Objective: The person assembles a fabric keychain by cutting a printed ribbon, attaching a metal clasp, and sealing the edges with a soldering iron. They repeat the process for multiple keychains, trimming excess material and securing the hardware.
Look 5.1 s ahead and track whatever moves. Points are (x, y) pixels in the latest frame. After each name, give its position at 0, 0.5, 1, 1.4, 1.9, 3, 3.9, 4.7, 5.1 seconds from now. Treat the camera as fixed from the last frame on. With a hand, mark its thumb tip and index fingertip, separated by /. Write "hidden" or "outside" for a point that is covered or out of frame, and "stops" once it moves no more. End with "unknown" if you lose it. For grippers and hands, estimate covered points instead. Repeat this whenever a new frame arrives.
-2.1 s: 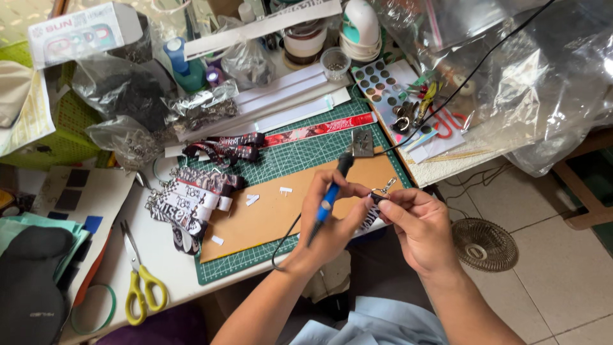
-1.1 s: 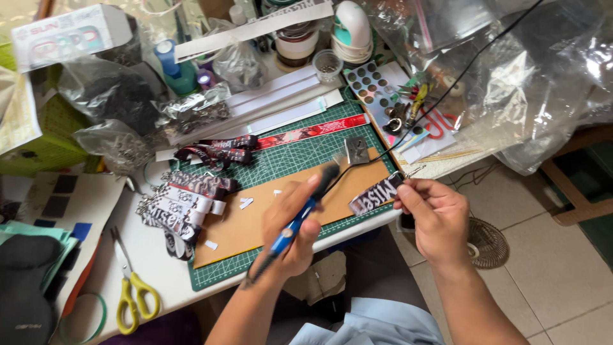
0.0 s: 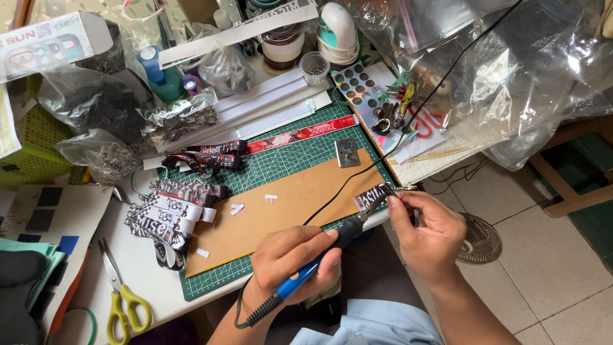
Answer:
blue and black soldering iron: (322, 254) (299, 202) (320, 193) (323, 211) (306, 205) (321, 210) (317, 201) (308, 254) (317, 257)
black and white printed fabric keychain with metal clasp: (379, 195) (364, 212) (353, 209) (355, 205) (355, 210) (356, 217) (363, 212) (382, 198) (380, 198)
left hand: (337, 249)/(333, 233) (332, 214)/(317, 204) (349, 203)/(330, 193) (356, 222)/(341, 223) (346, 213)/(321, 206) (361, 221)/(332, 209) (357, 215)/(331, 202) (313, 254)/(313, 241) (322, 255)/(322, 244)
right hand: (393, 201)/(398, 194) (384, 208)/(379, 201) (370, 205)/(366, 202) (365, 218)/(362, 208) (369, 214)/(362, 205) (382, 206)/(379, 199) (375, 214)/(380, 205) (406, 193)/(412, 188) (402, 197)/(409, 190)

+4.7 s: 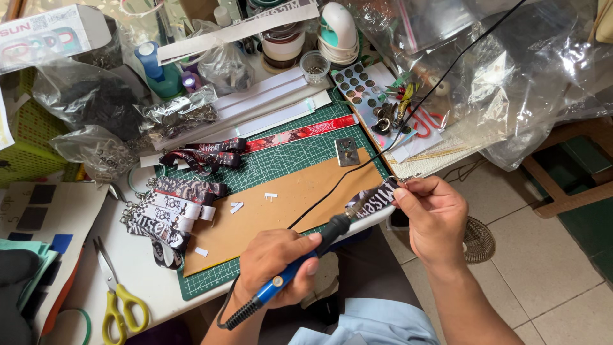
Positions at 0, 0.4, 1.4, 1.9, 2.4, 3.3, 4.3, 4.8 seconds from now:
blue and black soldering iron: (308, 253) (316, 256) (294, 201) (317, 205) (293, 228) (333, 264) (322, 197) (289, 140)
black and white printed fabric keychain with metal clasp: (380, 197) (378, 197) (367, 212) (356, 216) (397, 187) (382, 197) (357, 217) (389, 209)
left hand: (313, 253)/(313, 239) (321, 254)/(322, 243) (329, 222)/(320, 209) (353, 216)/(330, 207) (297, 240)/(300, 208) (331, 271)/(337, 250) (356, 219)/(333, 215) (262, 115)/(295, 133)
right hand: (404, 192)/(410, 187) (400, 196)/(407, 190) (385, 212)/(390, 203) (370, 222)/(369, 215) (415, 187)/(421, 180) (402, 201)/(411, 197) (368, 226)/(373, 218) (408, 209)/(413, 203)

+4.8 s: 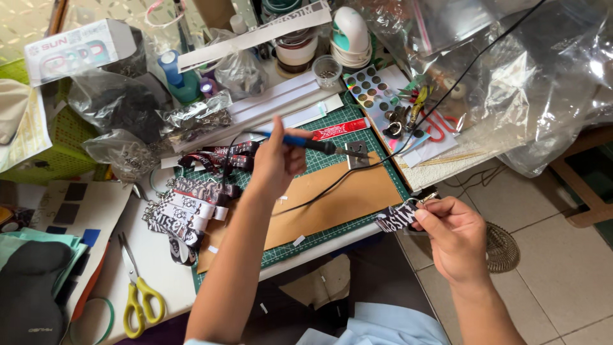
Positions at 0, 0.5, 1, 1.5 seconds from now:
blue and black soldering iron: (303, 143) (339, 126) (339, 130) (346, 130)
black and white printed fabric keychain with metal clasp: (403, 214) (408, 231) (405, 234) (389, 225)
left hand: (278, 118)/(310, 136) (340, 108)/(332, 130) (344, 113)/(331, 141) (387, 226)/(386, 222)
right hand: (424, 214)/(429, 209) (433, 231)/(437, 226) (427, 234)/(430, 228) (403, 230)/(406, 225)

